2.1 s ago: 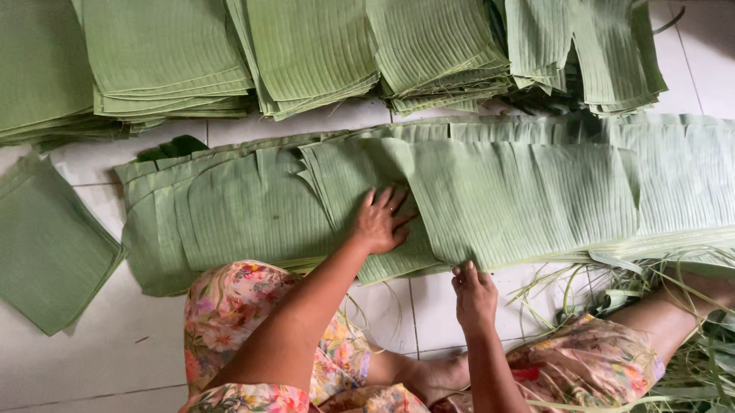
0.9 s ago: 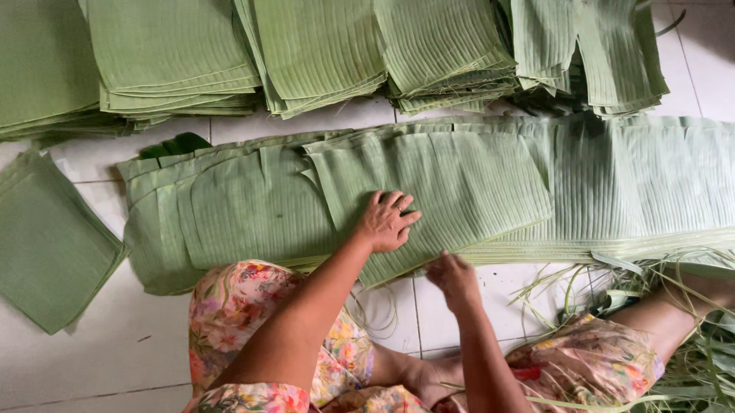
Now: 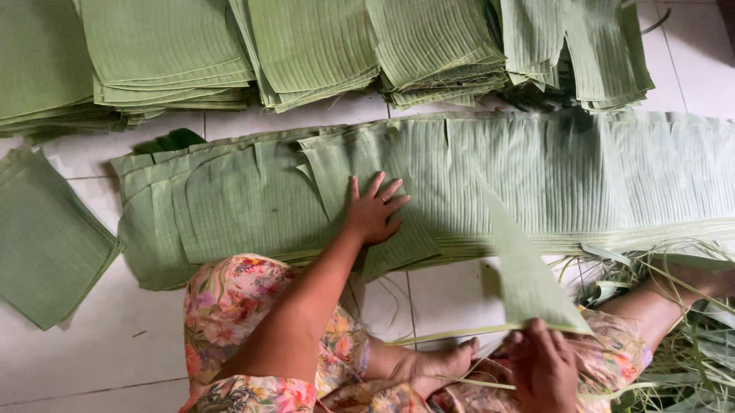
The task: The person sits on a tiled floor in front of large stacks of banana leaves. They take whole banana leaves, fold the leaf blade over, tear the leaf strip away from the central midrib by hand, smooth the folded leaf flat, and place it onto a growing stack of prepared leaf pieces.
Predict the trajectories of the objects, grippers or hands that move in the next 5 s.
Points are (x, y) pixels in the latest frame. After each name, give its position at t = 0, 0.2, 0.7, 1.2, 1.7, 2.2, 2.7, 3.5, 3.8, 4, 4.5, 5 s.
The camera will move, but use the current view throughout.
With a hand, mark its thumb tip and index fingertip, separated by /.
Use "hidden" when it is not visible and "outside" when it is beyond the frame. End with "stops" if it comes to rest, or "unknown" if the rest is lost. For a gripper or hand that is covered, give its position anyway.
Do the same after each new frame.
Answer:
small banana leaf piece: (525, 275) (459, 237) (401, 199) (420, 206) (571, 265) (419, 222) (421, 221) (565, 32) (525, 27) stops
bundle of torn banana leaf squares: (367, 201) (367, 201) (367, 201) (367, 201) (367, 201) (367, 201) (367, 201) (367, 201) (367, 201) (375, 197) (382, 190) (392, 168)
left hand: (398, 221)/(403, 197) (369, 166)/(365, 151) (399, 228)/(411, 214) (402, 231)/(413, 209) (409, 229)/(413, 202) (401, 206)/(403, 212) (405, 221)/(401, 210) (402, 222)/(389, 202) (376, 202)/(356, 206) (338, 210)/(312, 216) (351, 187)/(335, 189) (343, 206)/(348, 190)
right hand: (542, 326)/(536, 323) (432, 286)/(425, 288) (413, 257)/(405, 261) (443, 253)/(437, 253) (550, 325)/(541, 327) (460, 307)/(458, 300) (443, 262)/(437, 256) (574, 86)/(569, 88) (533, 98)/(530, 98) (446, 189)/(444, 186) (403, 217)/(408, 217) (379, 278)/(393, 251)

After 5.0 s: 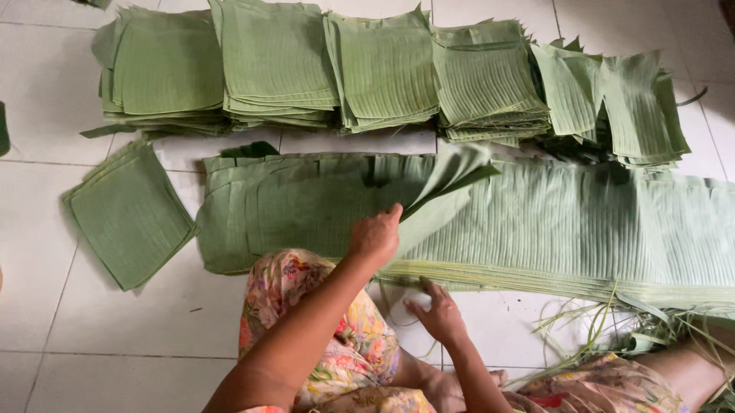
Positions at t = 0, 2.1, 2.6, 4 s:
bundle of torn banana leaf squares: (439, 195) (123, 221) stops
long banana leaf half: (528, 220) (492, 203) (508, 203) (510, 236)
left hand: (387, 226)/(393, 213) (289, 229)/(281, 206) (283, 220)/(288, 218) (443, 267)/(456, 246)
right hand: (410, 301)/(425, 279) (487, 286)/(478, 277) (485, 229)/(479, 232) (395, 300)/(389, 309)

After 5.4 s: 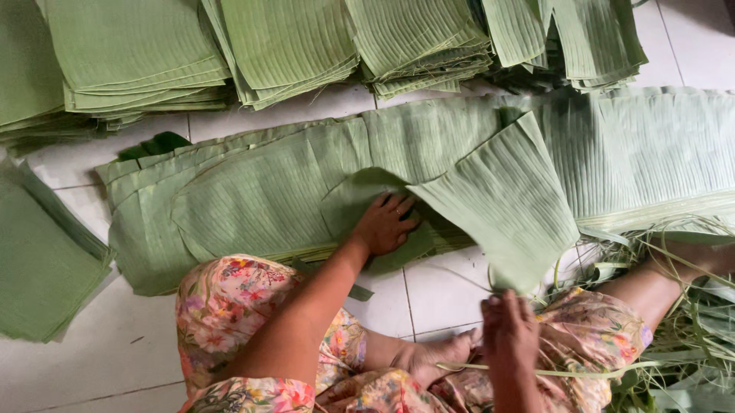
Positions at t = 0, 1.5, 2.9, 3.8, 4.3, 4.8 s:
long banana leaf half: (505, 201) (441, 180) (512, 173) (547, 172) (534, 177) (510, 178)
left hand: (406, 237)/(418, 221) (390, 218)/(399, 200) (387, 212)/(396, 191) (402, 232)/(413, 215) (376, 162)/(359, 137) (391, 216)/(400, 194)
right hand: (510, 291)/(505, 292) (479, 304)/(486, 291) (406, 329)/(401, 327) (471, 248)/(467, 257) (388, 281)/(386, 292) (423, 349)/(416, 346)

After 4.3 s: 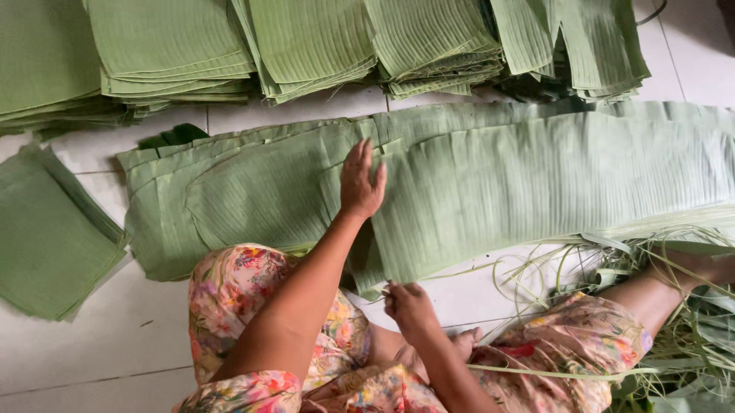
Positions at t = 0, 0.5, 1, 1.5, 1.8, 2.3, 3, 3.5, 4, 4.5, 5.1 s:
long banana leaf half: (540, 184) (516, 184) (519, 179) (564, 188) (531, 192) (489, 186) (491, 179) (542, 205) (451, 185) (451, 184) (484, 173)
left hand: (385, 163)/(370, 138) (398, 217)/(407, 196) (406, 235)/(420, 225) (415, 231)/(423, 199) (382, 161)/(369, 139) (399, 217)/(409, 197) (414, 244)/(427, 232) (413, 232)/(416, 196) (403, 214)/(411, 192) (400, 216)/(409, 195) (403, 224)/(411, 210)
right hand: (392, 281)/(390, 291) (425, 350)/(417, 346) (459, 264)/(452, 261) (508, 281)/(511, 271) (418, 296)/(410, 302) (405, 336)/(401, 332) (454, 252)/(452, 259) (514, 311)/(506, 310) (372, 307)/(367, 314) (488, 321)/(489, 319) (461, 250)/(457, 257)

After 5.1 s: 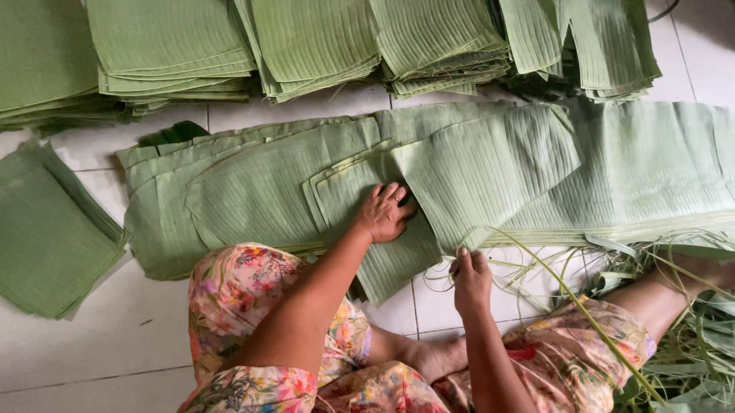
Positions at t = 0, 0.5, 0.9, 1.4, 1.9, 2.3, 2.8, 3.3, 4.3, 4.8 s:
long banana leaf half: (488, 172) (441, 218) (424, 201) (421, 204) (463, 207) (400, 233) (398, 237) (395, 235) (392, 225) (386, 226)
left hand: (405, 224)/(414, 210) (405, 193)/(408, 170) (400, 210)/(409, 189) (405, 220)/(418, 209) (407, 221)/(410, 191) (409, 205)/(413, 178) (406, 211)/(411, 185) (412, 218)/(422, 203) (350, 237)/(327, 230) (357, 219)/(336, 212)
right hand: (463, 250)/(459, 257) (418, 309)/(412, 316) (434, 332)/(431, 331) (456, 247)/(451, 246) (479, 274)/(471, 280) (412, 302)/(410, 307) (512, 334)/(510, 337) (443, 213)/(446, 221) (531, 227)/(539, 215) (409, 228)/(412, 224)

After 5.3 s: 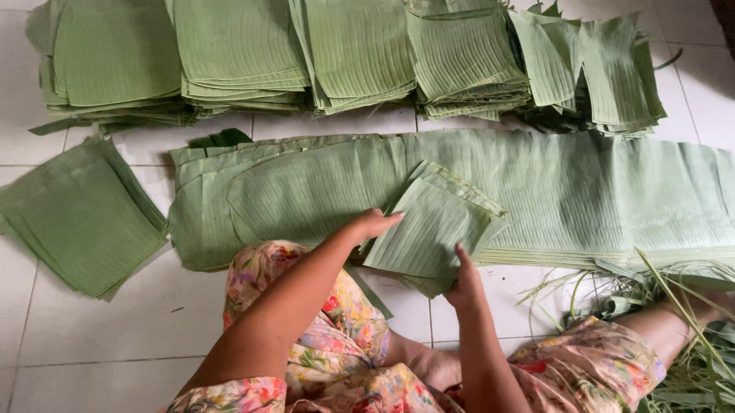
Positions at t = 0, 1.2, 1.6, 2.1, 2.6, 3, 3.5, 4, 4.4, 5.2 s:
bundle of torn banana leaf squares: (434, 227) (432, 230) (204, 135) (83, 218) (83, 226) stops
long banana leaf half: (523, 193) (523, 193) (523, 193) (523, 193) (523, 193) (523, 193) (523, 193) (476, 177) (483, 191) (494, 216)
left hand: (406, 214)/(384, 223) (386, 223)/(394, 213) (150, 196)/(145, 189) (67, 269)/(37, 263) (226, 231)/(217, 207) (280, 233)/(283, 207) (284, 240)/(290, 210) (273, 220)/(285, 208) (353, 225)/(368, 226) (398, 222)/(400, 201)
right hand: (457, 247)/(444, 248) (430, 258)/(425, 255) (424, 267)/(419, 260) (426, 266)/(422, 260) (410, 250)/(404, 245) (421, 256)/(416, 248) (425, 257)/(415, 247) (405, 230)/(396, 228) (504, 252)/(498, 246) (458, 279)/(450, 277)

